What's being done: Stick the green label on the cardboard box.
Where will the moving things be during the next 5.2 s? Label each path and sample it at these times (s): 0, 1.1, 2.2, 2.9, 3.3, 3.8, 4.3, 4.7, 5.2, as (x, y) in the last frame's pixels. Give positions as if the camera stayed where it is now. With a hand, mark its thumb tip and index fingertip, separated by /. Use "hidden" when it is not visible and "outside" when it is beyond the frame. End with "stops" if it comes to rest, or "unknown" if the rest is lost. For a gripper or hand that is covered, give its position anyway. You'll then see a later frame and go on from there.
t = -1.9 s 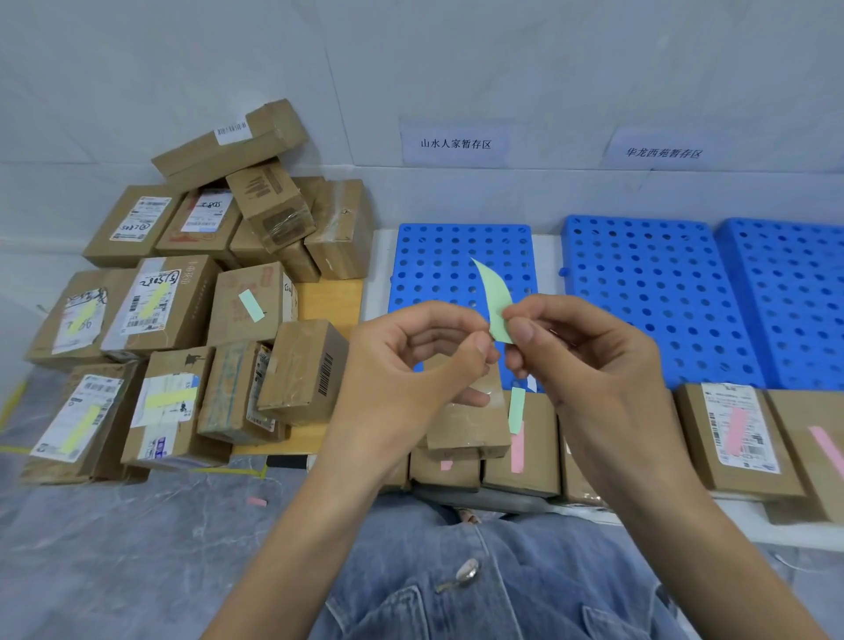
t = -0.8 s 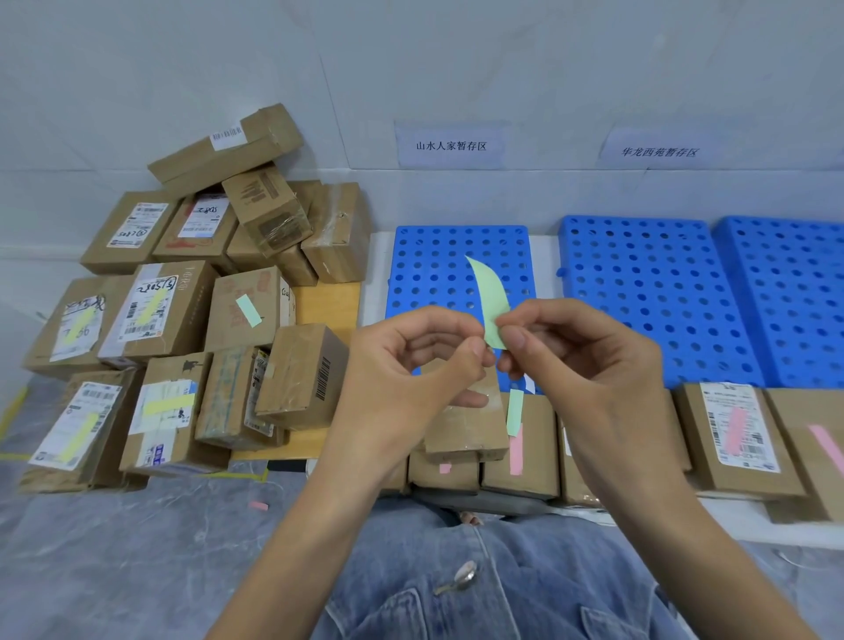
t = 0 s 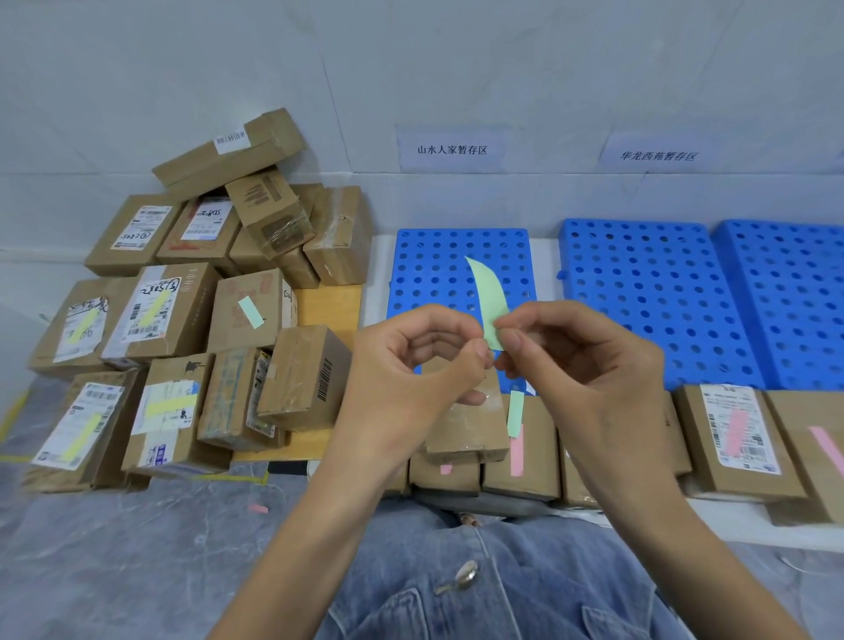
green label strip: (489, 301) (476, 305) (500, 307) (482, 320) (484, 315) (489, 309) (485, 316) (480, 316) (417, 331)
left hand: (492, 350)/(499, 351) (487, 363)/(492, 363) (481, 351)/(487, 351) (473, 355)/(479, 353) (473, 354)/(476, 351) (469, 352)/(483, 346) (477, 355)/(480, 347) (470, 357)/(479, 356) (476, 367)/(488, 366)
right hand: (501, 336)/(503, 328) (491, 360)/(497, 360) (500, 342)/(496, 325) (488, 351)/(480, 337) (489, 349)/(482, 332) (484, 351)/(479, 335) (497, 346)/(485, 332) (487, 352)/(490, 350) (486, 363)/(485, 365)

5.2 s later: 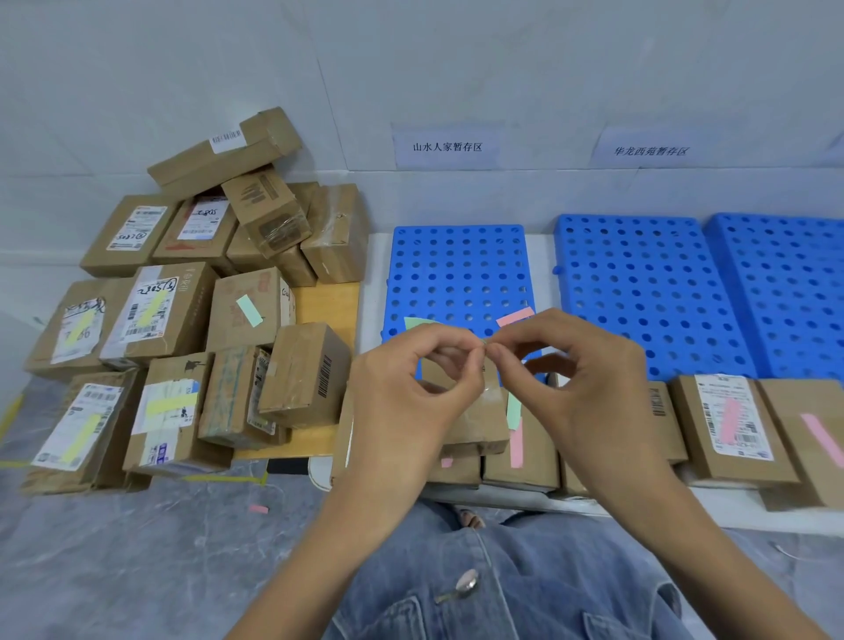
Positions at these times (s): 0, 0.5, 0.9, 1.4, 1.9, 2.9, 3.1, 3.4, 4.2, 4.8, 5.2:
green label strip: (419, 322) (451, 316) (461, 356) (463, 366) (472, 376) (468, 380) (434, 323) (337, 262) (320, 291) stops
green label strip: hidden hidden (511, 352) (526, 357) (529, 363) (504, 366) (473, 305) (365, 234) (339, 263) (275, 167) (354, 205)
small cardboard box with printed barcode: (476, 412) (476, 412) (476, 412) (476, 412) (476, 412) (467, 376) (421, 308) (320, 238) (311, 284) (322, 298) (322, 298)
small cardboard box with tree print: (266, 210) (266, 210) (266, 210) (266, 210) (266, 210) (266, 210) (266, 210) (266, 210) (266, 210) (260, 205) (319, 246)
left hand: (478, 356)/(490, 354) (497, 354)/(491, 361) (441, 364)/(435, 370) (413, 456)/(440, 423) (467, 410)/(465, 388) (465, 368)/(451, 335) (420, 319)/(389, 280) (317, 254)/(303, 223) (289, 278)/(298, 270) (230, 200)/(225, 193) (297, 247)/(270, 239)
right hand: (488, 352)/(487, 353) (492, 353)/(493, 358) (534, 350)/(526, 361) (545, 370)/(538, 372) (547, 376)/(540, 380) (520, 378)/(513, 380) (492, 315)/(484, 319) (382, 250)/(374, 253) (351, 274)/(343, 273) (293, 181)/(282, 181) (372, 220)/(368, 228)

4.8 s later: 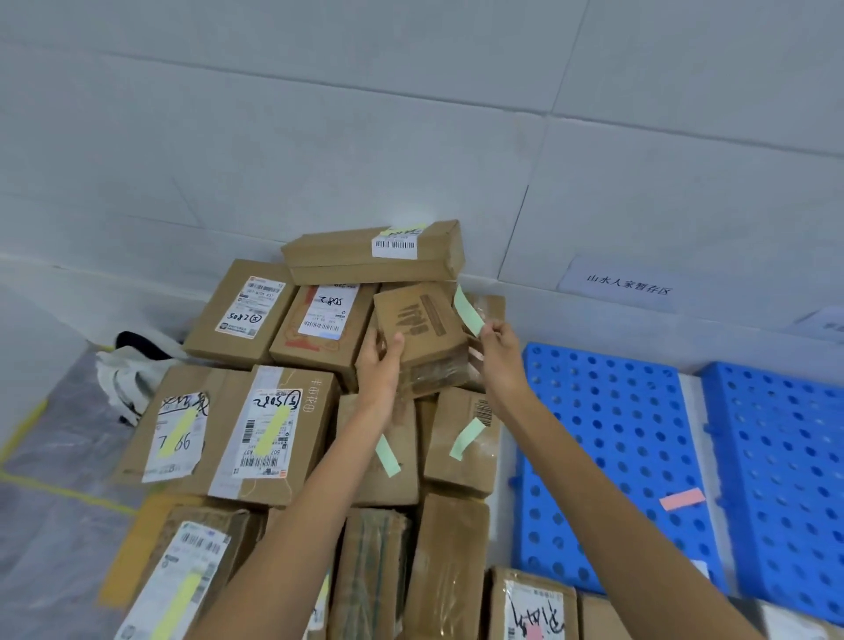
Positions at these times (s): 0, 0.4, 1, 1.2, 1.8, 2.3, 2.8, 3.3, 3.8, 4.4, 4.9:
green label strip: (467, 310) (627, 439) outside outside (642, 636) outside outside outside (572, 524) (383, 429) (368, 417)
small cardboard box with tree print: (422, 333) (530, 441) outside outside (634, 638) outside outside outside (549, 514) (377, 437) (365, 430)
left hand: (401, 335)/(392, 321) (524, 459)/(481, 433) outside/(623, 630) outside/(598, 600) outside/(606, 573) outside/(624, 574) outside/(642, 603) outside/(628, 596) (570, 554)/(525, 476) (364, 416)/(343, 391) (408, 329)/(420, 316)
right hand: (483, 328)/(476, 332) (646, 461)/(653, 483) outside outside outside outside outside (684, 634)/(700, 576) (580, 493)/(590, 423) (391, 421)/(414, 374) (486, 338)/(508, 337)

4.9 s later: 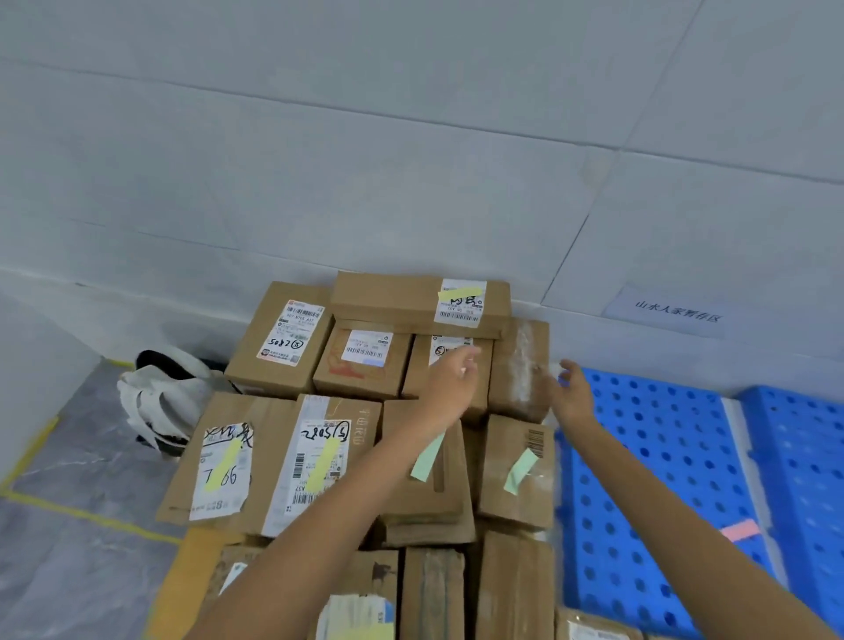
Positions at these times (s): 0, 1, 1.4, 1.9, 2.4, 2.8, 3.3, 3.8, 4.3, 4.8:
taped cardboard box with blue and white shipping label: (521, 368) (703, 423) outside outside outside outside stops
left hand: (471, 362)/(480, 347) (781, 492)/(634, 399) outside/(719, 638) outside outside outside outside outside outside outside
right hand: (541, 368)/(559, 365) (776, 480)/(759, 440) outside outside outside outside outside outside outside outside

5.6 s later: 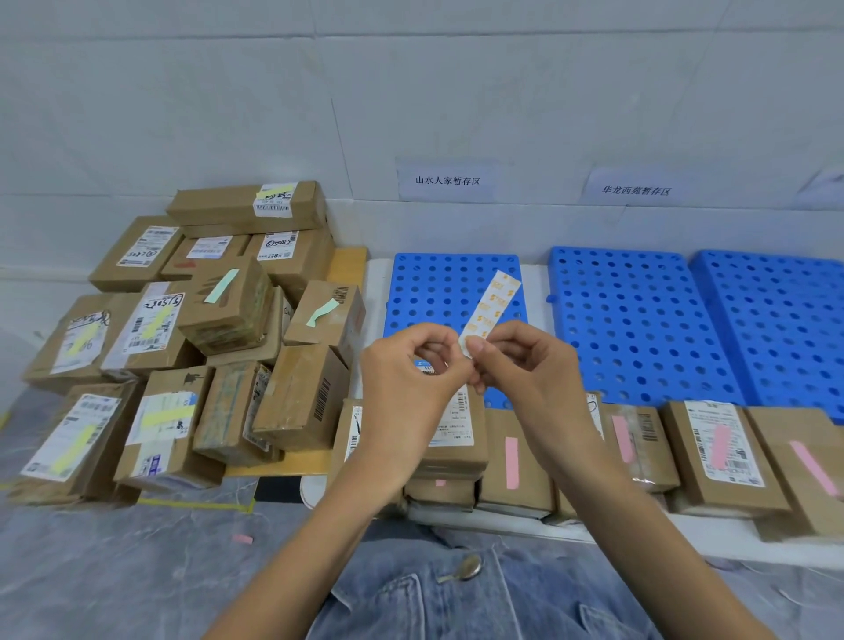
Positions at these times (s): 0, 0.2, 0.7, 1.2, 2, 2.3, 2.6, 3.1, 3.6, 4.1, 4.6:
green label strip: (489, 309) (493, 301) (487, 302) (476, 306) (495, 304) (493, 302) (493, 302) (461, 303) (461, 350) (415, 366) (453, 412)
green label strip with patterned backing: hidden hidden hidden hidden hidden hidden hidden hidden (449, 317) (522, 415) (522, 426)
left hand: (461, 350)/(462, 348) (459, 341)/(466, 338) (458, 354)/(462, 351) (465, 356)/(455, 359) (471, 355)/(468, 355) (463, 356)/(469, 353) (459, 349)/(468, 346) (458, 351)/(461, 354) (446, 353)/(451, 357) (406, 380)/(406, 384) (438, 409)/(433, 410)
right hand: (471, 342)/(468, 352) (474, 336)/(472, 341) (468, 342)/(474, 352) (466, 345)/(469, 352) (483, 350)/(473, 358) (480, 347)/(473, 355) (481, 342)/(468, 351) (459, 347)/(469, 347) (485, 351)/(479, 355) (546, 428)/(546, 425) (454, 392)/(457, 382)

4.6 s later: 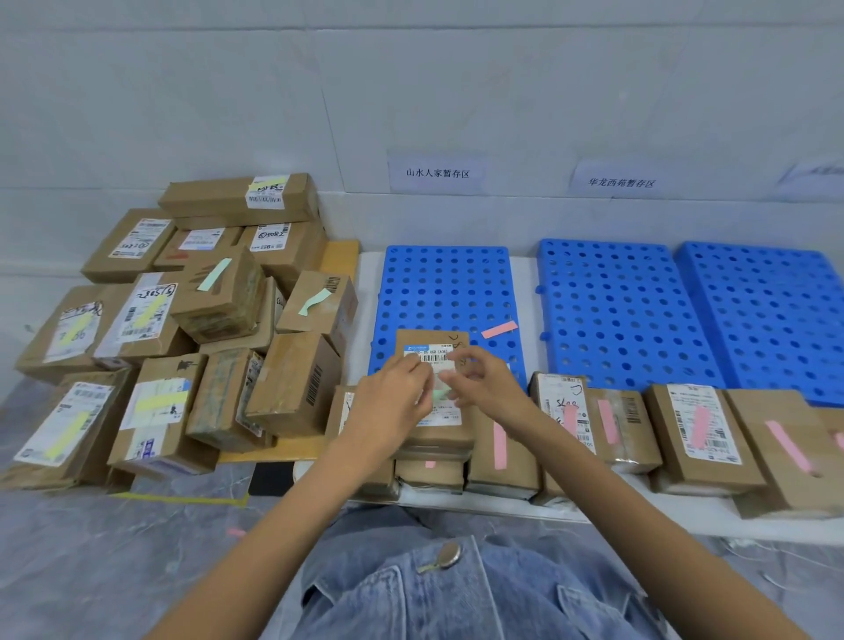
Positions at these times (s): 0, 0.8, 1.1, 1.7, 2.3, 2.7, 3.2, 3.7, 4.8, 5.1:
green label strip: (440, 391) (433, 378) (436, 374) (414, 322) (346, 200) (334, 229) stops
green label strip with patterned backing: (510, 410) (509, 427) (509, 427) (509, 427) hidden hidden hidden hidden hidden hidden
taped cardboard box with blue and white shipping label: (434, 395) (434, 395) (423, 381) (391, 302) (327, 193) (322, 222) (330, 235) stops
long narrow cardboard box: (237, 201) (237, 201) (237, 201) (237, 201) (220, 172) (225, 185) (220, 176) (154, 260) hidden hidden
left hand: (427, 389)/(422, 390) (423, 412)/(436, 397) (424, 409)/(437, 400) (406, 324)/(391, 299) (281, 171)/(288, 170) (195, 186)/(202, 168) (143, 174)/(137, 172) (42, 251)/(39, 229) (240, 236)/(258, 228) (235, 229)/(254, 214)
right hand: (442, 372)/(445, 363) (423, 370)/(427, 338) (425, 348)/(440, 326) (417, 320)/(433, 286) (350, 202)/(373, 199) (341, 230)/(353, 226) (282, 164)/(295, 156) (248, 251)/(239, 237) (275, 231)/(278, 229) (280, 228)/(282, 219)

